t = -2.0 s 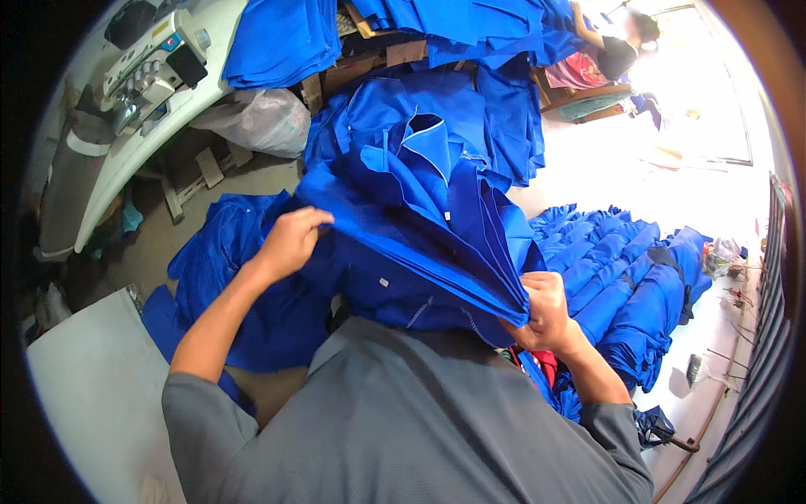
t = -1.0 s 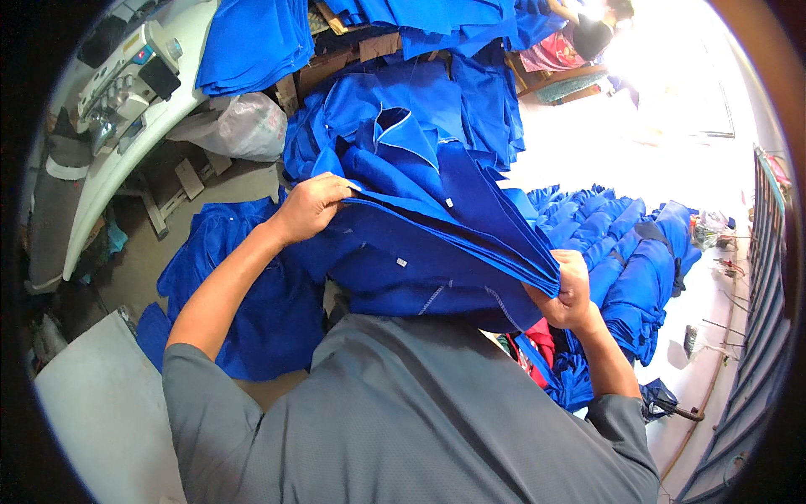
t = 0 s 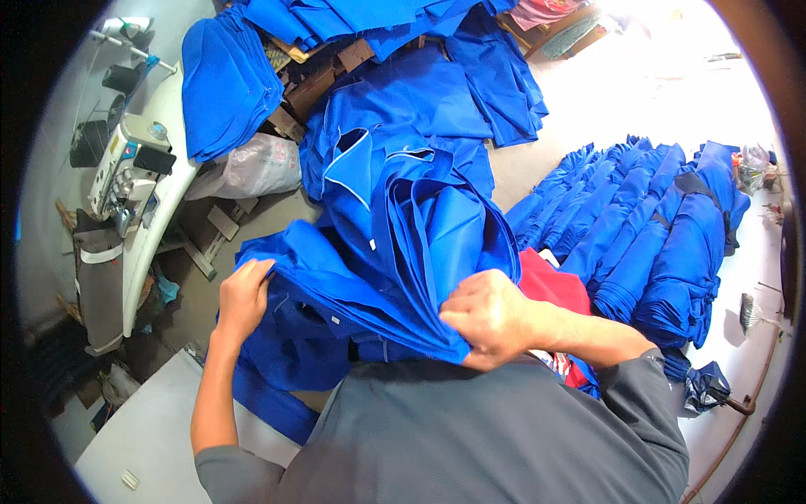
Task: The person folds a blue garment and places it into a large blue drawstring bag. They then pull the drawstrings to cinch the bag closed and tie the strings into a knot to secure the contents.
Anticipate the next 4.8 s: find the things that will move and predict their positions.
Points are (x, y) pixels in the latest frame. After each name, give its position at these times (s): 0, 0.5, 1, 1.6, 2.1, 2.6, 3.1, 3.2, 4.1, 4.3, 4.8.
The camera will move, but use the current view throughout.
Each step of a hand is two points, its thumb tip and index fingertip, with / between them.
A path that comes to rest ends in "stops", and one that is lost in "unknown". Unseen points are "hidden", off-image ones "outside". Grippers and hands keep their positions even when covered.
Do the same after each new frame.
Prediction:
stack of blue garments: (397, 265) (416, 259) (419, 252) (404, 223) (394, 245) (396, 262) (423, 265) (425, 266) (419, 258) (408, 258) (410, 234)
left hand: (266, 279)/(271, 266) (338, 219)/(346, 217) (352, 215)/(361, 214) (283, 215)/(290, 207) (310, 357)/(317, 351) (293, 235)/(304, 225) (366, 237)/(369, 236) (368, 238)/(371, 238) (338, 220)/(357, 216) (324, 214)/(339, 206) (299, 252)/(303, 244)
right hand: (454, 349)/(464, 328) (399, 405)/(404, 385) (397, 395)/(404, 378) (524, 226)/(531, 231) (447, 285)/(469, 275) (444, 395)/(445, 370) (388, 420)/(392, 401) (388, 420)/(390, 401) (420, 401)/(426, 380) (452, 374)/(464, 350) (533, 214)/(533, 221)

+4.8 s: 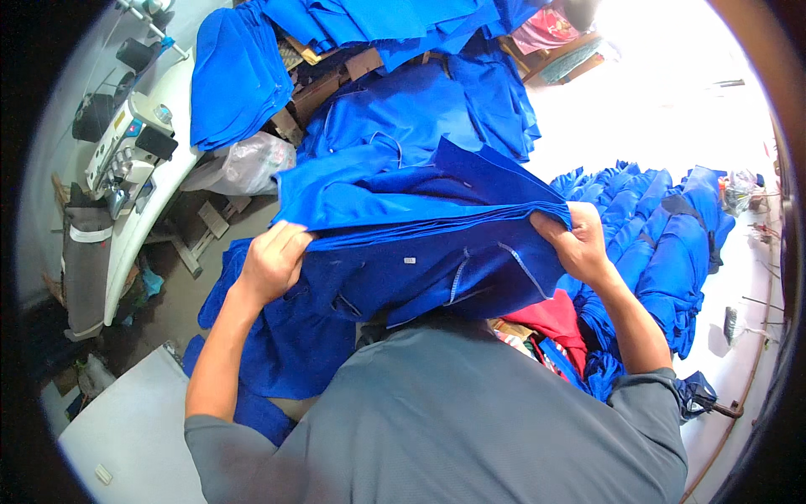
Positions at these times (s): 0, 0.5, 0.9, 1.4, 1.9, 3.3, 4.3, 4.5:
stack of blue garments: (416, 233) (405, 240) (397, 262) (401, 265) (400, 237) (420, 267) (421, 220) (424, 210)
left hand: (300, 247)/(306, 239) (305, 299)/(315, 287) (266, 299)/(272, 285) (320, 243)/(325, 239) (302, 221)/(309, 213) (366, 235)/(369, 233) (316, 236)/(324, 224) (334, 256)/(334, 221)
right hand: (532, 219)/(531, 226) (476, 261)/(475, 255) (450, 346)/(466, 322) (426, 416)/(429, 393) (524, 239)/(537, 242) (377, 420)/(384, 398) (560, 173)/(570, 171) (588, 139)/(600, 134)

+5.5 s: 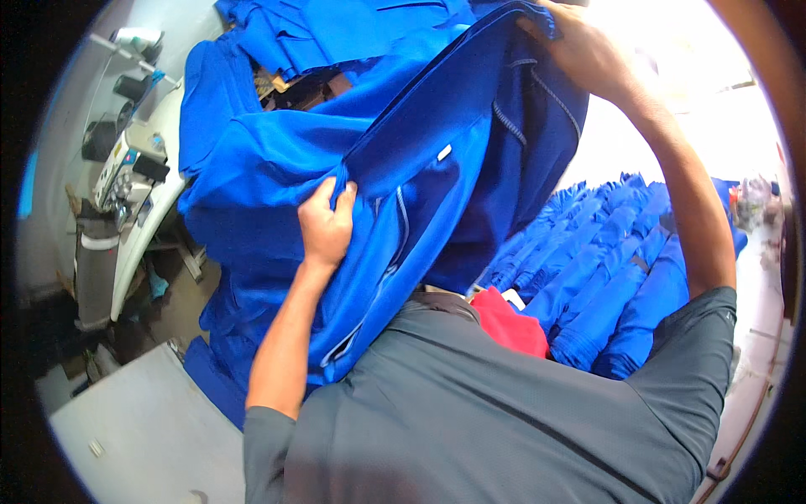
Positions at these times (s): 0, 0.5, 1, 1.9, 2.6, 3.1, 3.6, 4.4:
stack of blue garments: (384, 183) (354, 213) (372, 202) (360, 176) (379, 176) (337, 190) (261, 239) (289, 206)
left hand: (333, 181)/(327, 187) (197, 284)/(194, 270) (282, 284)/(284, 281) (205, 233)/(203, 236) (267, 223)/(263, 234) (286, 225)/(279, 221) (76, 295)/(66, 259) (144, 278)/(126, 243)
right hand: (520, 31)/(530, 27) (471, 65)/(497, 72) (260, 145)/(228, 94) (352, 59)/(379, 45) (405, 70)/(412, 62) (451, 30)/(468, 18) (345, 158)/(374, 148) (412, 129)/(432, 116)

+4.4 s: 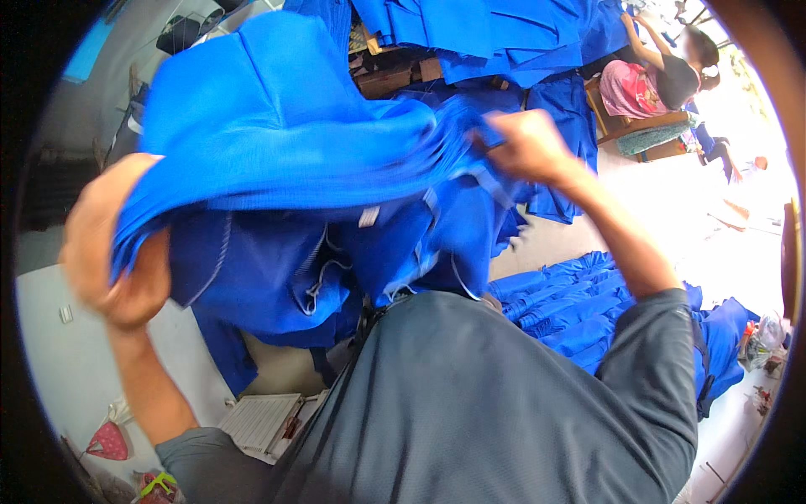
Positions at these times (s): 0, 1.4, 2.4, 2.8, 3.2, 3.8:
stack of blue garments: (315, 176) (334, 219) (207, 334) (187, 347) (278, 278) (299, 276)
left hand: (143, 220)/(132, 182) (202, 236)/(192, 230) (114, 399)/(106, 382) (104, 278)/(104, 271) (223, 204)/(215, 199) (349, 275)/(355, 276)
right hand: (461, 139)/(485, 132) (418, 165)/(421, 168) (212, 405)/(219, 396) (177, 328)/(188, 338) (279, 225)/(299, 230) (300, 198)/(304, 194)

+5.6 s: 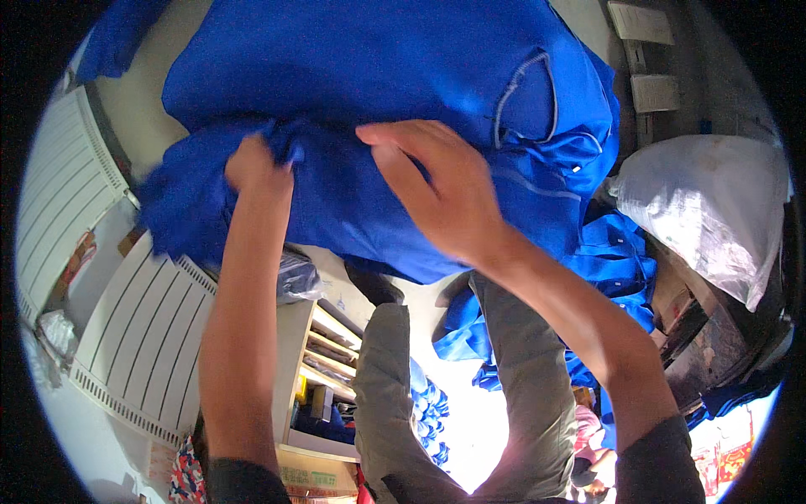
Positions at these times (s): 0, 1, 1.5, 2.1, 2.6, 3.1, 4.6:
stack of blue garments: (378, 139) (378, 80) (393, 57) (409, 51) (412, 44) (422, 28) (403, 54)
left hand: (285, 156)/(263, 141) (205, 113)/(197, 106) (242, 145)/(225, 129) (316, 48)/(315, 27) (260, 82)/(257, 61) outside outside
right hand: (359, 178)/(366, 150) (442, 149)/(467, 105) (469, 136)/(481, 87) (444, 145)/(469, 95) (441, 141)/(461, 107) (409, 84)/(422, 79) outside

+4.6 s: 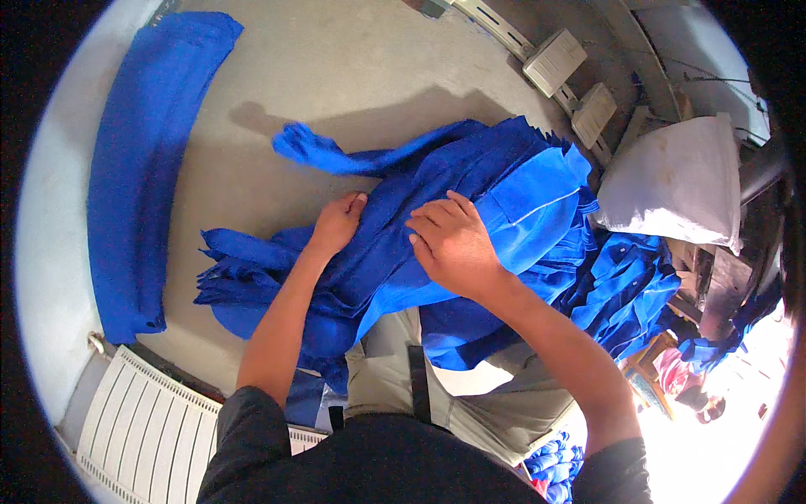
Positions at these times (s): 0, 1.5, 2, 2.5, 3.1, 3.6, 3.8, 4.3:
stack of blue garments: (403, 239) (409, 244) (415, 250) (411, 264) (407, 273) (406, 266) stops
left hand: (366, 198)/(362, 197) (397, 209)/(380, 209) (403, 235)/(392, 238) (416, 298)/(403, 298) (414, 293)/(400, 297) (413, 289)/(401, 290) (419, 288)/(404, 290) (418, 274)/(409, 272)
right hand: (418, 241)/(414, 225) (436, 218)/(445, 213) (440, 195)/(433, 180) (464, 221)/(465, 216) (454, 230)/(461, 219) (443, 240)/(451, 223) (455, 221)/(451, 212) (472, 198)/(482, 196)

